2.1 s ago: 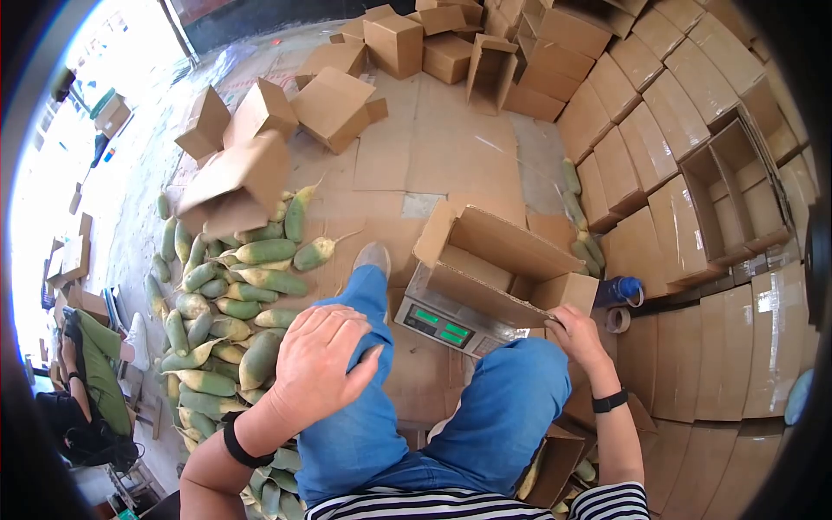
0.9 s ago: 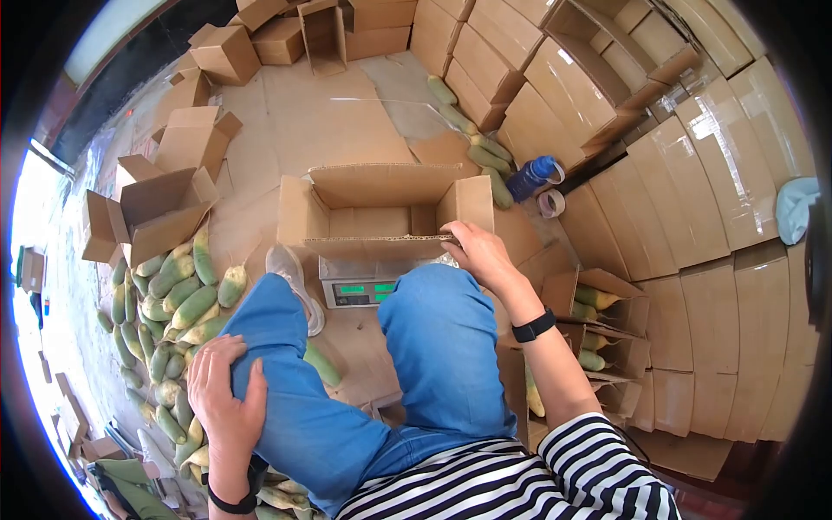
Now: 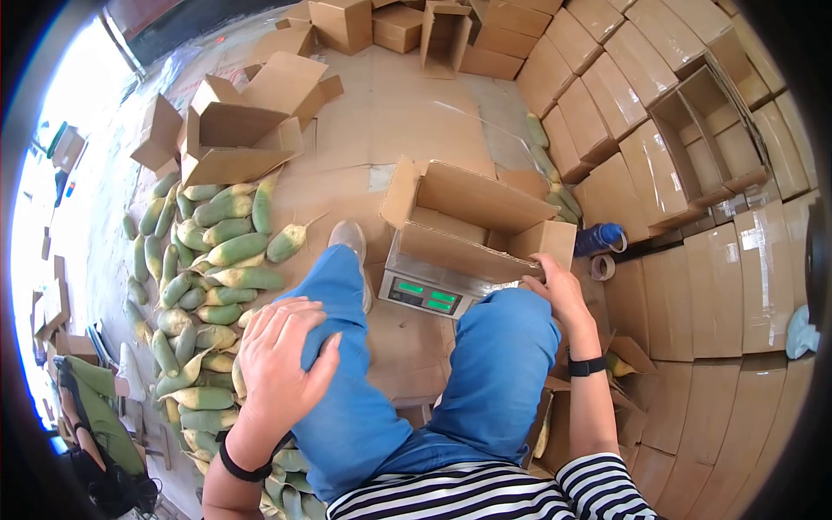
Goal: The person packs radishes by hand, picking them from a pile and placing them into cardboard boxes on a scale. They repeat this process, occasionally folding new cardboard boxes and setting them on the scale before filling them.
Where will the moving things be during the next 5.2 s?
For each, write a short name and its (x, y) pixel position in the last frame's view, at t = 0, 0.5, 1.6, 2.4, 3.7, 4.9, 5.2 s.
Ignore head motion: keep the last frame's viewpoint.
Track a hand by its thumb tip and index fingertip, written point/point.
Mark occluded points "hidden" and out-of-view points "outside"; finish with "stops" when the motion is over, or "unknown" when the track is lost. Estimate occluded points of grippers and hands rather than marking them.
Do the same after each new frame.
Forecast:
open cardboard box: hidden hidden hidden (286, 201) (358, 115) (413, 121) (413, 121)
green radish: hidden hidden (262, 344) (262, 344) hidden (237, 317) (230, 276)
left hand: (328, 338)/(318, 321) (330, 341)/(317, 322) (388, 344)/(375, 318) (401, 344)/(388, 315) (284, 151)/(284, 156) (249, 321)/(229, 310) (209, 308)/(190, 277)
right hand: (528, 279)/(532, 263) (588, 283)/(582, 277) (542, 284)/(547, 280) (546, 288)/(553, 282) (547, 281)/(551, 274) (529, 282)/(533, 276) (498, 285)/(499, 257)

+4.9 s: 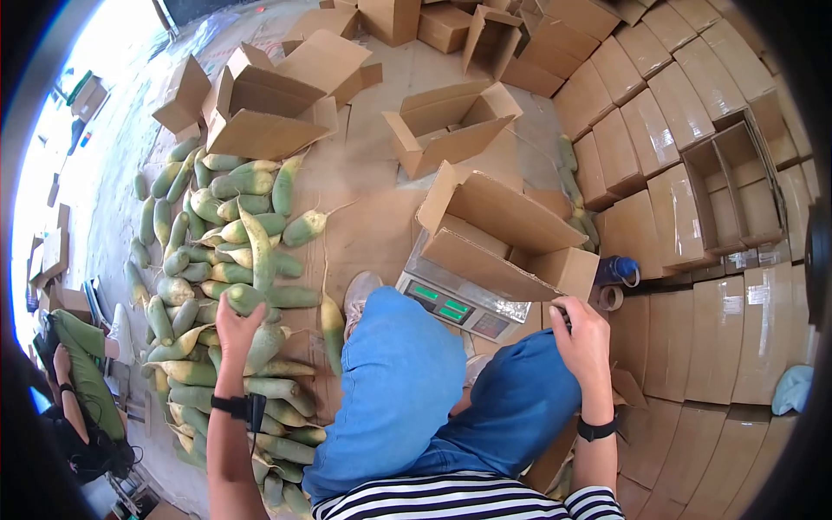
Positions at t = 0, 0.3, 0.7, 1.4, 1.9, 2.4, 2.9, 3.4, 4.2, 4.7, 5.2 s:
green radish: (244, 299) (252, 263) (518, 259) (475, 233) (466, 232) stops
open cardboard box: hidden hidden hidden hidden hidden (144, 269) (144, 269) (158, 205) (166, 200) (157, 207) (282, 160)
left hand: (259, 306)/(238, 292) (230, 299)/(210, 260) (483, 374)/(439, 259) (444, 389)/(434, 349) (472, 391)/(474, 355) (356, 319)/(348, 295) (222, 282)/(184, 267) (158, 253)/(135, 261) (147, 236)/(128, 234) (141, 263)/(139, 261) (281, 193)/(274, 187)
right hand: (556, 311)/(561, 305) (532, 313)/(541, 286) (577, 310)/(642, 242) (500, 256)/(502, 234) (532, 256)/(524, 231) (529, 348)/(529, 326) (528, 337)/(530, 321) (534, 330)/(534, 316) (515, 316)/(515, 304) (515, 315)/(515, 304) (532, 328)/(534, 316)

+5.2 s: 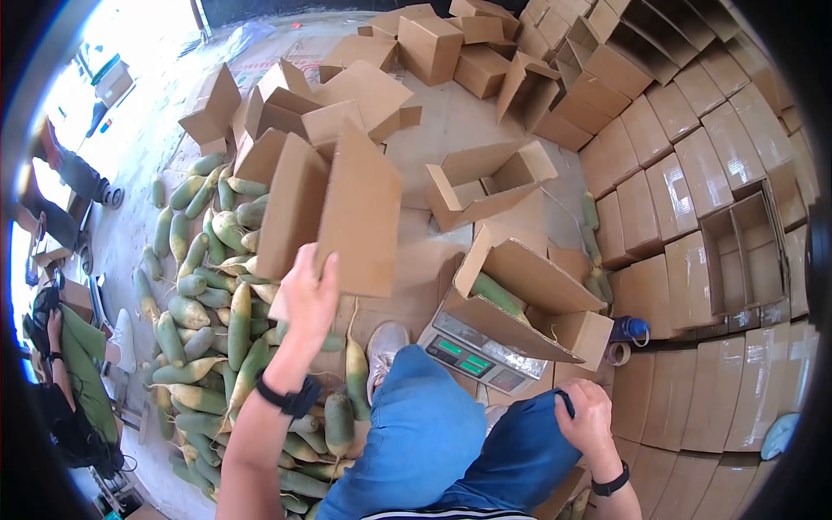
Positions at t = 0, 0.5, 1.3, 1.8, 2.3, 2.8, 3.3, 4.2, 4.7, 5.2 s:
open cardboard box: (331, 214) (393, 199) stops
green radish: (239, 322) (239, 322) (239, 314) (299, 335) (549, 371) (511, 292) (521, 301) stops
green radish: hidden hidden hidden hidden hidden hidden hidden (303, 382) (306, 375) (324, 406)
left hand: (334, 256)/(324, 246) (400, 310)/(385, 280) (250, 347)/(226, 334) (300, 374)/(290, 355) (516, 436)/(527, 352) (518, 465)/(528, 426) (512, 472)/(522, 434) (328, 419)/(310, 395) (305, 400)/(291, 371) (322, 419)/(321, 411)
right hand: (561, 399)/(564, 388) (568, 401)/(571, 391) (561, 391)/(561, 381) (558, 395)/(560, 382) (579, 379)/(586, 336) (530, 322)/(536, 294) (554, 362)/(554, 336) (569, 410)/(573, 396) stops

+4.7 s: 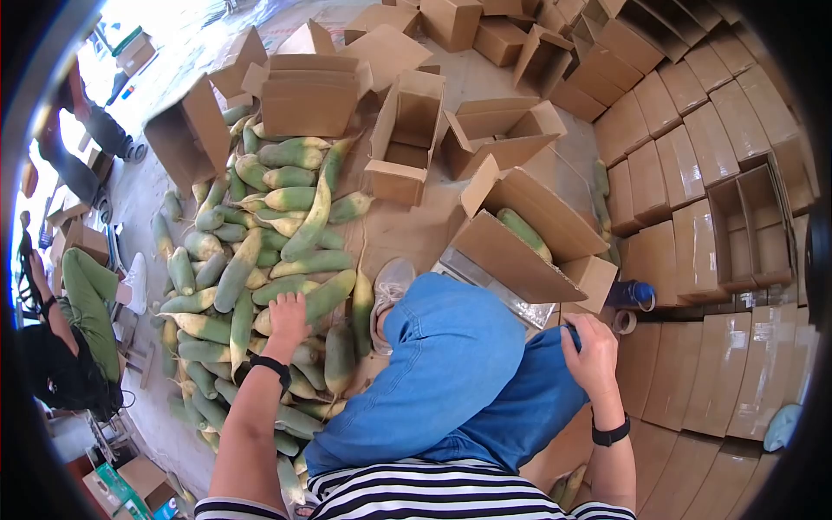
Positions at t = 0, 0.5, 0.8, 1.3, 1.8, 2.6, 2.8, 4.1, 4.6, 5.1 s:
green radish: (312, 300) (325, 325) (346, 302) (510, 325) (385, 265) (336, 276) (339, 277) (341, 291) stops
green radish: hidden hidden hidden hidden hidden hidden (298, 243) (301, 242) (302, 249) (372, 218)
left hand: (307, 328)/(297, 296) (321, 337)/(322, 335) (325, 343)/(328, 320) (511, 383)/(501, 307) (371, 311)/(359, 278) (344, 310)/(316, 296) (347, 314)/(321, 302) (308, 261)/(295, 232) (303, 264)/(294, 231) (336, 258)/(298, 187)
right hand: (566, 331)/(570, 319) (567, 329)/(570, 318) (565, 328)/(569, 314) (571, 331)/(565, 281) (522, 328)/(516, 270) (436, 369)/(426, 338) (442, 369)/(432, 338) (441, 361)/(430, 332) (440, 360)/(434, 329) (551, 316)/(574, 270)

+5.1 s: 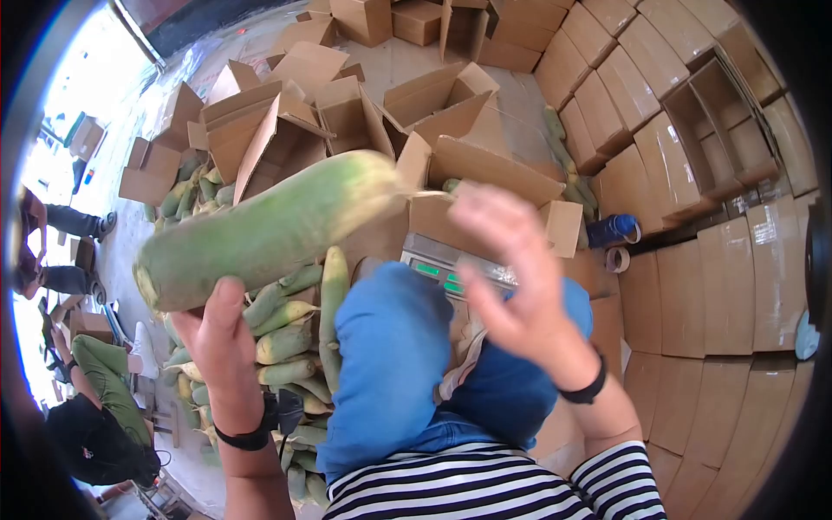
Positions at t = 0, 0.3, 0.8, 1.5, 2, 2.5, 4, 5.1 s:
open cardboard box: (487, 188) (487, 188) (487, 188) (487, 188) (487, 188) (487, 188) (490, 205) (621, 417)
green radish: (266, 231) (431, 228) (499, 180) (478, 199) (483, 205) stops
left hand: (231, 274)/(200, 226) (465, 286)/(431, 208) (406, 319)/(387, 272) (398, 298)/(383, 259) (407, 299)/(389, 264) (406, 294)/(385, 262) (404, 174)/(393, 179) (611, 384)/(612, 383)
right hand: (463, 275)/(453, 220) (515, 263)/(542, 195) (528, 212)/(531, 169) (495, 200)/(495, 187) (555, 308)/(558, 287) (571, 304)/(573, 289) (566, 232)/(569, 237) (621, 456)/(615, 459)

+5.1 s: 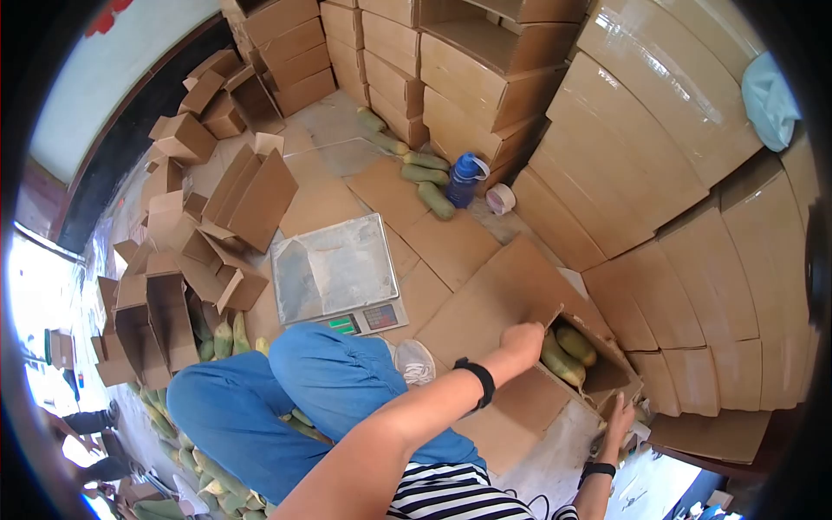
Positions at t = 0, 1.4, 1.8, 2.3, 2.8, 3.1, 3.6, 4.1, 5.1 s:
open cardboard box: (582, 361) (511, 420) (511, 420) (511, 420) hidden hidden hidden hidden hidden
open cardboard box: (140, 341) (140, 341) (140, 341) (140, 341) (140, 341) (141, 331) (97, 314) (134, 294) (242, 179)
left hand: (531, 342)/(534, 340) (224, 402)/(201, 386) (222, 404)/(198, 386) (211, 409)/(191, 390) (143, 322)/(143, 336) (140, 300)/(144, 310) (101, 352)/(106, 346) (234, 392)/(217, 368) (179, 349)/(167, 343)
right hand: (620, 393)/(620, 396) (448, 327)/(450, 302) (357, 295)/(349, 302) (381, 325)/(396, 319) (378, 315)/(391, 315) (402, 304)/(412, 303) (390, 308)/(398, 302) (191, 409)/(207, 297) (300, 177)/(306, 182)

